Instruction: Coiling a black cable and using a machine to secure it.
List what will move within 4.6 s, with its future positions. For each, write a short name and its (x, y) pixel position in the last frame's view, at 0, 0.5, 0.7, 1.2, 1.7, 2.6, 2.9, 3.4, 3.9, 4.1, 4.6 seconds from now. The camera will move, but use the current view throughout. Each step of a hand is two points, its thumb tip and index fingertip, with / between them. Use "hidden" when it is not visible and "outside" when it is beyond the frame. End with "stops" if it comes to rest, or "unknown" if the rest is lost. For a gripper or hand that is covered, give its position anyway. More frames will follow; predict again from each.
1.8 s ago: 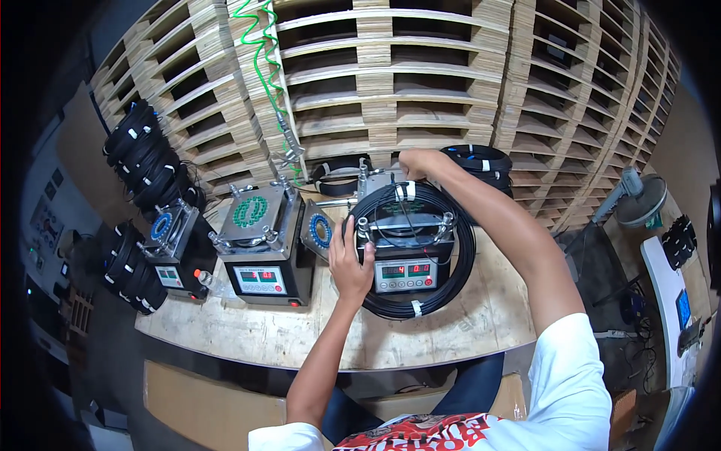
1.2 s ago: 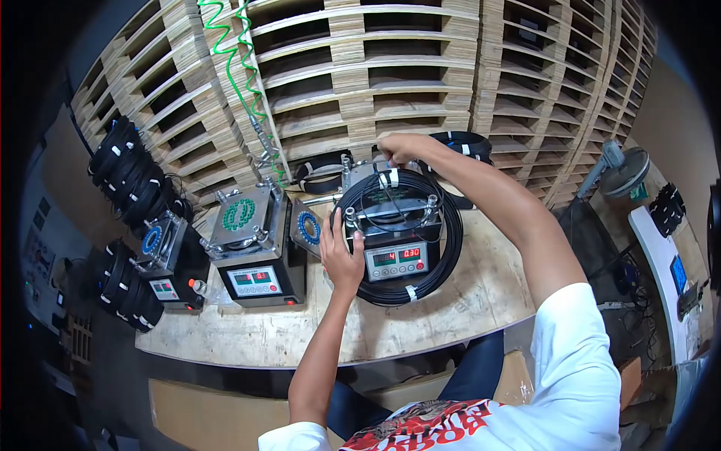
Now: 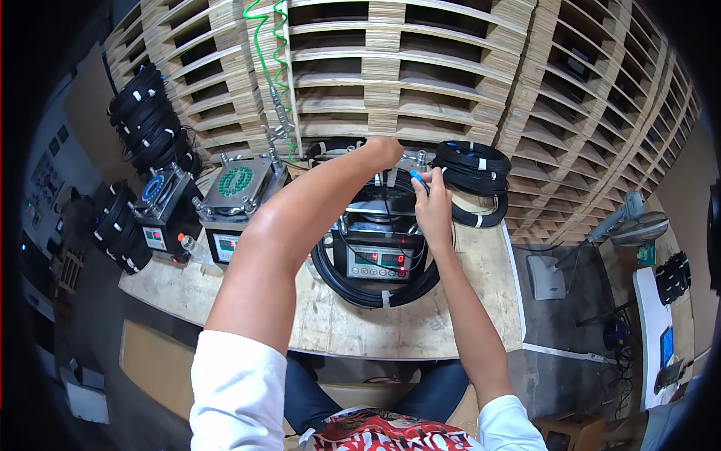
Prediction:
black cable coil with blue connectors: (381, 239) (371, 241) (377, 244) (380, 246) (376, 244) (380, 240) (381, 241) (377, 274) (366, 359) (368, 352) (369, 350)
left hand: (384, 161)/(385, 159) (372, 157)/(372, 153) (359, 156)/(352, 150) (321, 226)/(324, 222) (304, 206)/(308, 201) (327, 244)/(310, 207) (325, 241)/(311, 205) (308, 275)/(291, 231) (315, 354)/(307, 317) (320, 350)/(311, 315) (313, 333)/(307, 309)
right hand: (413, 178)/(421, 179) (414, 178)/(422, 180) (424, 191)/(430, 190) (416, 243)/(418, 237) (472, 230)/(469, 214) (438, 250)/(450, 226) (441, 245)/(452, 221) (457, 282)/(468, 251) (424, 354)/(431, 336) (423, 348)/(431, 330) (437, 328)/(444, 309)

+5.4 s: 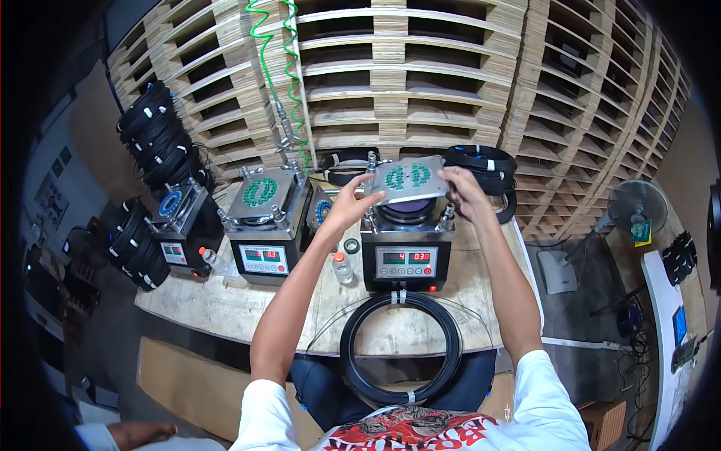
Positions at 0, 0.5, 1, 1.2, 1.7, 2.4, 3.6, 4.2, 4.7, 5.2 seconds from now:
square metal plate with green sockets: (407, 178) (387, 158) (374, 147) stops
metal spray gun with green hose: (287, 133) (287, 133) (287, 133) (287, 133) (291, 135) (366, 176) (423, 182) (420, 185) (402, 188) (385, 161)
left hand: (383, 198)/(373, 181) (366, 181)/(366, 176) (361, 177)/(358, 178) (349, 187)/(353, 179) (291, 113)/(289, 104) (342, 123)/(360, 123) (365, 167)/(359, 159) (361, 175)/(351, 164) (360, 179)/(344, 169) (360, 180)/(355, 172)
right hand: (436, 172)/(438, 174) (390, 131)/(386, 142) (437, 183)/(436, 177) (439, 187)/(434, 176) (448, 190)/(436, 177) (412, 170)/(405, 158) (420, 181)/(422, 165) (421, 184)/(417, 164) (398, 180)/(396, 161) (387, 150)/(387, 131)

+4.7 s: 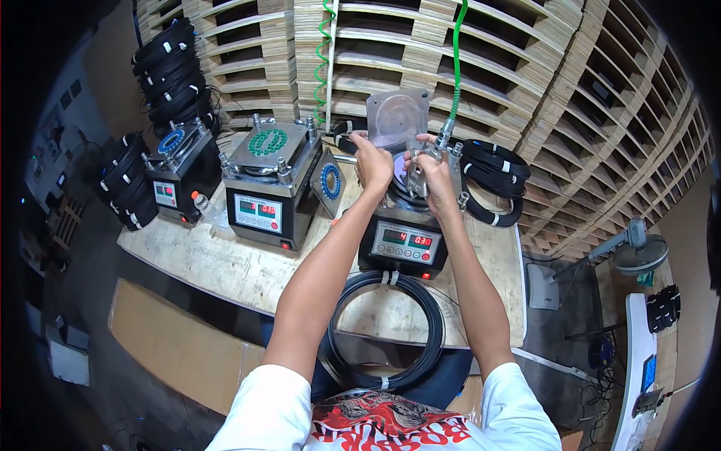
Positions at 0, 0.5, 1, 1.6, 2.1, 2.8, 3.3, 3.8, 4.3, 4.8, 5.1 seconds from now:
metal spray gun with green hose: (422, 166) (413, 133) (440, 141) (495, 149) (517, 171) (479, 150) (454, 154) (508, 157) (480, 149) (331, 78) (300, 70)
purple polishing disc: (406, 169) (406, 169) (406, 169) (406, 169) (425, 176) (389, 120) (390, 126) (417, 173) stops
left hand: (375, 150)/(361, 135) (374, 150)/(371, 141) (379, 153)/(377, 139) (405, 160)/(412, 141) (402, 191)/(435, 177) (402, 161)/(414, 137) (399, 162)/(405, 133) (418, 191)/(426, 183) (435, 134)/(437, 126) (339, 40)/(339, 46) (311, 44)/(315, 45)
right hand: (416, 158)/(418, 139) (413, 125)/(417, 106) (436, 132)/(434, 122) (474, 147)/(469, 136) (489, 166)/(485, 152) (451, 148)/(448, 139) (430, 154)/(432, 145) (489, 149)/(491, 139) (446, 152)/(436, 142) (450, 169)/(451, 160) (459, 174)/(457, 165)

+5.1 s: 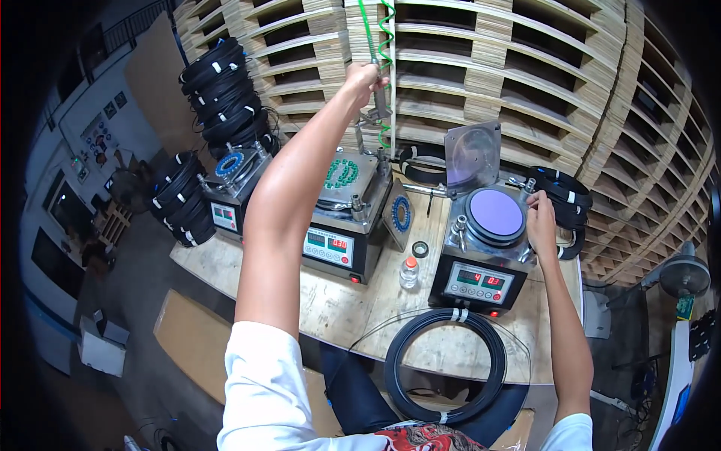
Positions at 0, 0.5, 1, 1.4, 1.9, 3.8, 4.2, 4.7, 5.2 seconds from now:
metal spray gun with green hose: (380, 101) (487, 149) stops
clear bottle with orange cap: (409, 273) (409, 273) (410, 268) (431, 203) (543, 196) (522, 195) (444, 184) (406, 268) (415, 276)
left hand: (379, 68)/(383, 69) (407, 120)/(401, 104) (415, 281)/(405, 253) (441, 209)/(427, 181) (513, 175)/(506, 156) (484, 186)/(474, 169) (440, 174)/(431, 166) (415, 272)/(402, 257) (433, 221)/(418, 192)
right hand: (535, 212)/(533, 202) (537, 211)/(536, 201) (530, 206)/(528, 194) (522, 210)/(522, 195) (527, 216)/(537, 187) (515, 208)/(514, 184) (514, 195)/(514, 180) (528, 197)/(522, 183) (533, 200)/(527, 185)

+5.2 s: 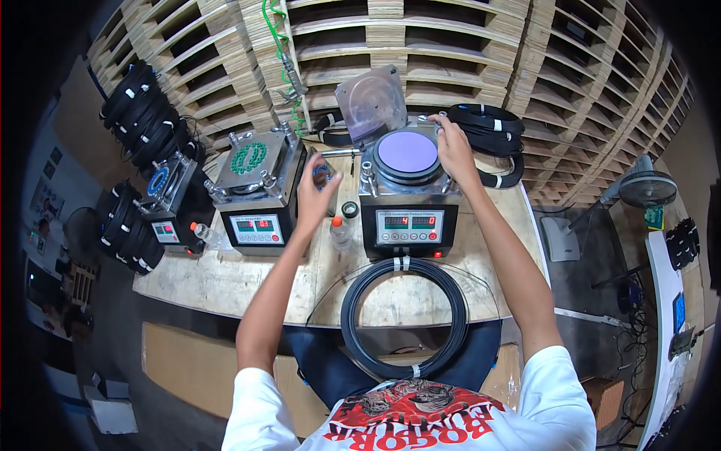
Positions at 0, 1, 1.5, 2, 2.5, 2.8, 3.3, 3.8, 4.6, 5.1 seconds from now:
square metal plate with green sockets: (372, 103) (419, 104) (410, 124) (410, 142) stops
left hand: (346, 178)/(326, 154) (394, 129)/(383, 91) (372, 128)/(367, 122) (373, 145)/(366, 137) (370, 137)/(361, 114) (376, 121)/(373, 116) (373, 166)/(367, 131) (396, 179)/(355, 138) (367, 285)/(360, 266) (358, 299)/(352, 270)
right hand: (444, 132)/(435, 120) (452, 102)/(444, 97) (438, 120)/(432, 116) (435, 144)/(436, 135) (443, 133)/(445, 125) (425, 123)/(426, 118) (450, 153)/(446, 129) (433, 180)/(458, 150) (440, 280)/(445, 267) (443, 292)/(452, 267)

